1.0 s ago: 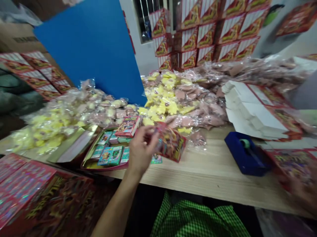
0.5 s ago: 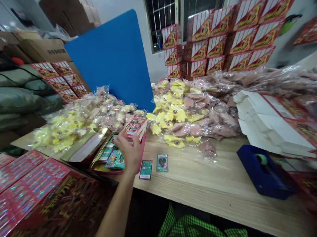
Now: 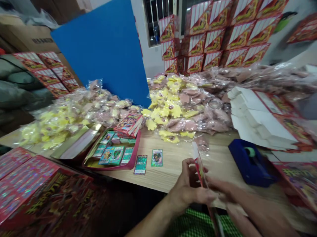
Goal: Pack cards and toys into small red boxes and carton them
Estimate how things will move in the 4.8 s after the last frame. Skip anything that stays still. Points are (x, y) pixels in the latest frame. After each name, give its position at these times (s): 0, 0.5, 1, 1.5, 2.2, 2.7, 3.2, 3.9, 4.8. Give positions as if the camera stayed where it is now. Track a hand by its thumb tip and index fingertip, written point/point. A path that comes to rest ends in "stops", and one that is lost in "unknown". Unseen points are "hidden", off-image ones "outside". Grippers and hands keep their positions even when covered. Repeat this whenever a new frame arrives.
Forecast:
small red printed box: (205, 184) (201, 184) (202, 193) (205, 227) (201, 231) (196, 233) (191, 163) (203, 162) (199, 162)
left hand: (217, 205)/(200, 166) (199, 176)/(193, 164) (190, 171)/(179, 155) (185, 193)/(184, 186) (192, 200)/(194, 195) (190, 218)/(196, 201) (176, 170)/(186, 159) (191, 165)/(198, 161) (200, 166)/(203, 163)
right hand: (219, 205)/(207, 182) (211, 169)/(199, 161) (209, 173)/(203, 160) (212, 192)/(211, 193) (209, 206)/(203, 201) (209, 213)/(204, 213) (267, 172)/(260, 170) (274, 187)/(276, 194) (200, 167)/(205, 143)

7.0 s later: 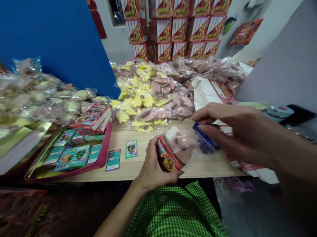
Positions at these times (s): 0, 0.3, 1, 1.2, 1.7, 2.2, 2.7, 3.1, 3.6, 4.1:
small red printed box: (170, 155) (179, 144) (173, 155) (173, 155) (173, 155) (173, 155) (174, 147) (162, 144) (167, 151) (170, 149)
teal card with dark border: (113, 160) (113, 160) (114, 168) (119, 154) (118, 152) (163, 130) (183, 132) hidden hidden hidden
teal picture card: (131, 149) (131, 149) (134, 172) (135, 152) (134, 150) (172, 123) (187, 129) (167, 137) hidden hidden
left hand: (178, 172)/(162, 136) (197, 162)/(169, 130) (104, 187)/(121, 172) (111, 168)/(123, 158) (110, 154)/(119, 149) (169, 141)/(153, 130) (179, 155)/(165, 130) (177, 149)/(146, 131) (152, 148)/(156, 145) (163, 151)/(166, 143)
right hand: (200, 129)/(192, 128) (200, 134)/(187, 128) (144, 181)/(135, 174) (141, 160)/(136, 161) (141, 153)/(137, 154) (175, 125)/(170, 126) (198, 130)/(191, 125) (185, 143)/(178, 135) (184, 146)/(177, 138) (184, 146)/(180, 148)

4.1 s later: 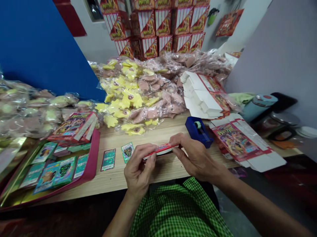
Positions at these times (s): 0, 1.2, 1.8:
small red printed box: (161, 152) (171, 147) (172, 145)
left hand: (154, 156)/(156, 147) (166, 152)/(172, 147) (168, 153)/(173, 149)
right hand: (175, 148)/(171, 151) (206, 140)/(210, 143) (175, 156)/(168, 142)

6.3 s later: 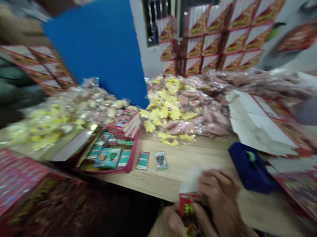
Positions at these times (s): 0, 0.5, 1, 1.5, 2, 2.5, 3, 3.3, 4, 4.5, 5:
small red printed box: (191, 207) (190, 198) (189, 191) outside outside outside outside outside (202, 163) stops

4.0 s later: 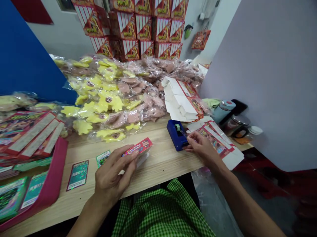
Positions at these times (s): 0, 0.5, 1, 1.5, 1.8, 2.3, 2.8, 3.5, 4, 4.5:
small red printed box: (138, 151) (138, 149) (137, 151) (135, 150) (133, 150) (132, 164) (141, 175) (135, 175) (138, 180) (142, 165)
pink toy in clear bag: hidden hidden hidden hidden hidden hidden (156, 109) (152, 162) (159, 168) (149, 164)
left hand: (132, 160)/(138, 154) (129, 159)/(134, 153) (130, 159)/(135, 156) (129, 159)/(134, 152) (133, 153)/(134, 149) (111, 157)/(111, 159) (148, 198)/(151, 172) (149, 193)/(142, 158) (152, 203)/(148, 159) (156, 183)/(132, 145)
right hand: (183, 138)/(187, 141) (185, 149)/(191, 154) (151, 159)/(147, 157) (131, 154)/(138, 131) (134, 155)/(145, 128) (161, 132)/(155, 122) (153, 114)/(154, 112) (164, 158)/(159, 157) (162, 178)/(167, 190) (174, 163)/(149, 150)

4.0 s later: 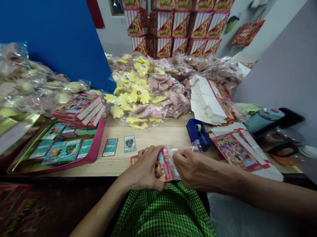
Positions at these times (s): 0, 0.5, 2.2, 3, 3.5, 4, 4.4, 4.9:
small red printed box: (156, 165) (163, 152) (164, 151) (169, 147) (156, 138) (144, 143) (143, 146) (148, 145)
pink toy in clear bag: (177, 158) (176, 146) hidden hidden hidden hidden hidden hidden
teal card with dark border: (110, 147) (110, 147) (96, 142) (185, 122) hidden hidden hidden hidden
teal picture card: (130, 144) (130, 144) (116, 136) (187, 120) (157, 128) hidden hidden hidden
left hand: (166, 187)/(168, 149) (173, 170)/(158, 132) (86, 148)/(83, 149) (180, 151)/(171, 124) (167, 144)/(143, 123) (141, 139)/(137, 134) (130, 151)/(137, 146) (139, 150)/(145, 146)
right hand: (180, 167)/(182, 180) (198, 153)/(180, 132) (122, 133)/(121, 136) (194, 120)/(187, 113) (167, 128)/(162, 132) (162, 135)/(154, 135) (162, 146)/(152, 142) (162, 147)/(156, 148)

